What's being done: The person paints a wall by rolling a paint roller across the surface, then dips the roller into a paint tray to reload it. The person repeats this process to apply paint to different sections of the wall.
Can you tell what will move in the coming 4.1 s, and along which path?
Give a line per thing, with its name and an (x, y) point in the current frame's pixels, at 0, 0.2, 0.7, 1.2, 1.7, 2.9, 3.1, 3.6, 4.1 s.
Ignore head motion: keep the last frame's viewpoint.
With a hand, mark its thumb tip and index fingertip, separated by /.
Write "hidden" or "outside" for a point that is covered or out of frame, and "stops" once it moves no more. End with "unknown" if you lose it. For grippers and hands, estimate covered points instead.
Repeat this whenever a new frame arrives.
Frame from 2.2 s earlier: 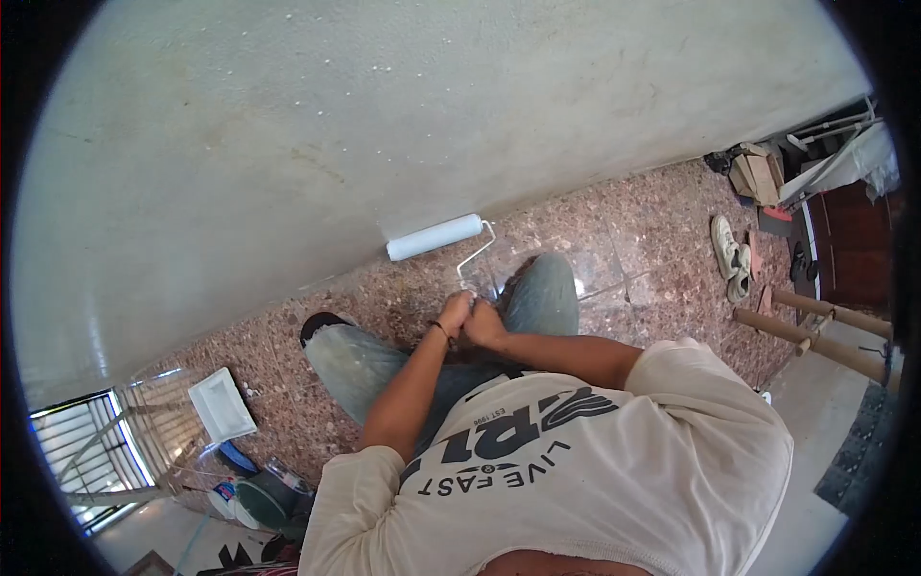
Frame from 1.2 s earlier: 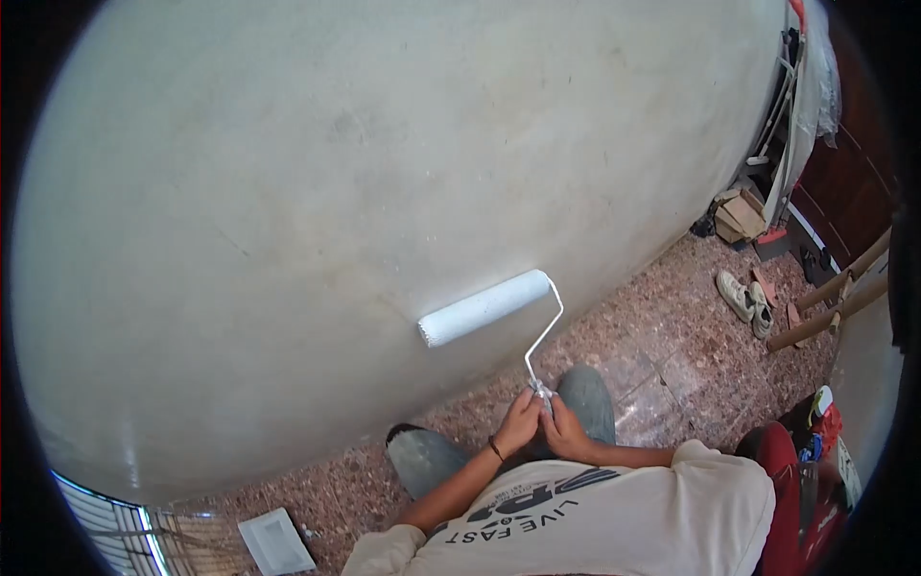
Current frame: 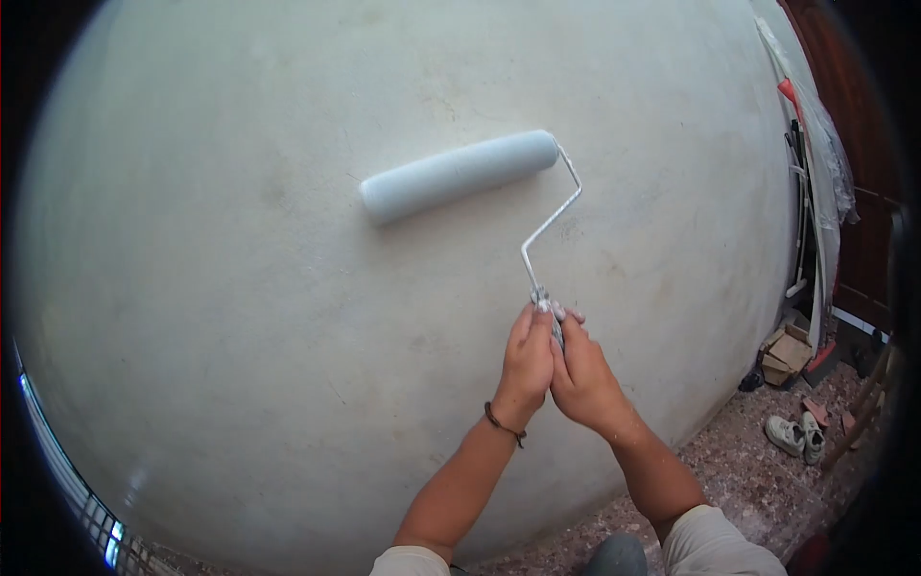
white paint roller: (459, 174) (435, 107) outside (393, 23) outside (447, 257) (482, 333) (531, 448) (550, 496)
left hand: (541, 307)/(563, 315) (516, 232)/(542, 242) (436, 53)/(460, 63) (458, 137)/(485, 147) (449, 103)/(492, 112) (534, 391)/(542, 379) (562, 434)/(575, 427) (585, 514)/(593, 510) (596, 547)/(605, 548)
right hand: (555, 339)/(556, 321) (533, 263)/(534, 262) (445, 62)/(454, 95) (477, 145)/(489, 165) (462, 74)/(478, 94) (537, 404)/(544, 389) (558, 456)/(565, 432) (582, 523)/(589, 512) (595, 555)/(601, 552)

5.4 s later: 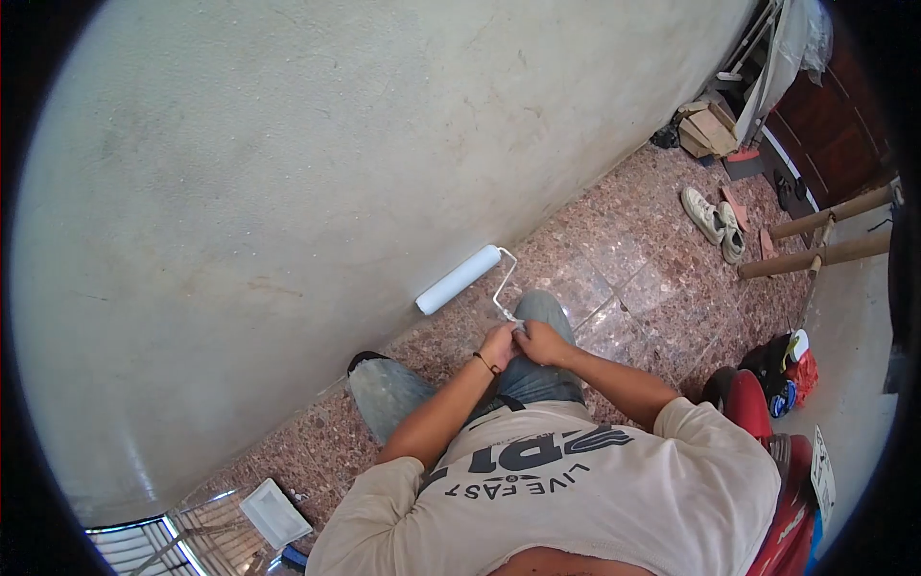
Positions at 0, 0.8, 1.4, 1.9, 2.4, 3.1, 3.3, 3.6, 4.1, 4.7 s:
white paint roller: (459, 279) (420, 183) (312, 14) hidden hidden hidden hidden hidden (319, 212) (397, 281)
left hand: (515, 323)/(525, 324) (514, 291)/(526, 285) (493, 201)/(520, 199) unknown
right hand: (517, 331)/(527, 332) (521, 314)/(525, 293) (531, 238)/(498, 251) unknown

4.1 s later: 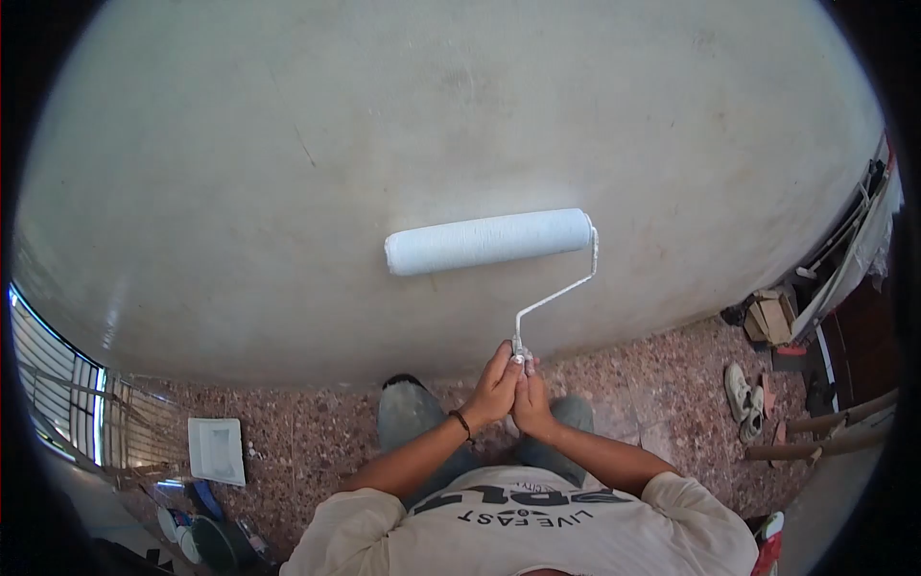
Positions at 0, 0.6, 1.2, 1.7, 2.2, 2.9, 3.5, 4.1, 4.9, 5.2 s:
white paint roller: (489, 240) (492, 329) (483, 365) (485, 372) (488, 350) (500, 286) (498, 192) (480, 264) (426, 147) (443, 266)
left hand: (517, 357)/(526, 359) (515, 419)/(523, 418) (507, 417)/(516, 422) (506, 411)/(515, 418) (520, 416)/(531, 421) (525, 393)/(536, 394) (519, 337)/(524, 343) (518, 374)/(526, 376) (469, 303)/(481, 304) (470, 368)/(479, 367)
right hand: (518, 374)/(509, 365) (519, 426)/(511, 437) (509, 423)/(499, 440) (505, 412)/(501, 430) (518, 432)/(519, 437) (521, 413)/(514, 409) (512, 360)/(508, 344) (517, 394)/(518, 375) (460, 325)/(460, 303) (462, 387)/(462, 371)

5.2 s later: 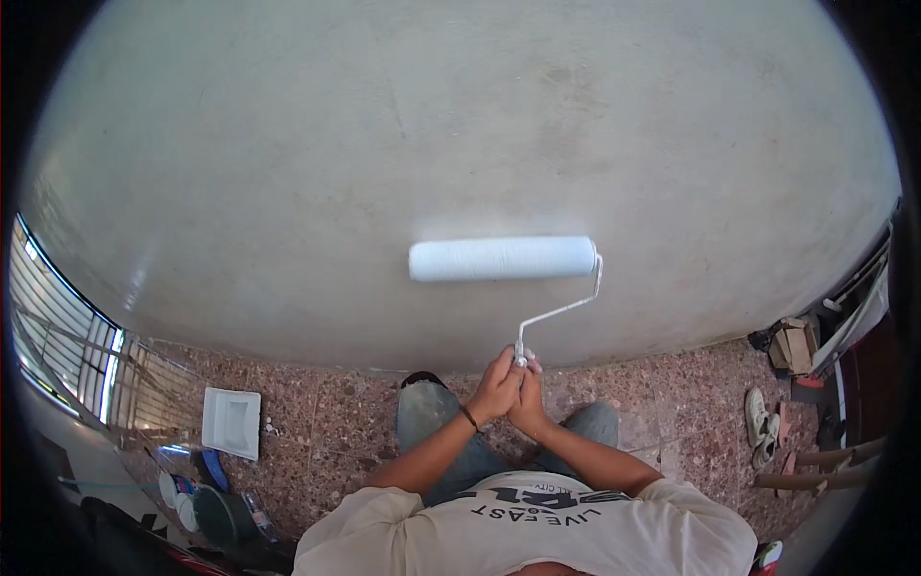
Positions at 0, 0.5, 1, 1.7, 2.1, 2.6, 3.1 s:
white paint roller: (502, 258) (508, 333) (503, 362) (504, 370) (505, 353) (513, 293) (511, 226)
left hand: (520, 361)/(528, 360) (519, 415)/(521, 419) (516, 420)/(523, 430) (519, 415)/(523, 424) (520, 420)/(527, 430) (524, 391)/(531, 392) (535, 351)/(547, 350)
right hand: (508, 379)/(508, 364) (517, 427)/(513, 428) (513, 435)/(517, 437) (514, 430)/(519, 432) (519, 440)/(518, 440) (523, 404)/(520, 399) (530, 365)/(534, 340)

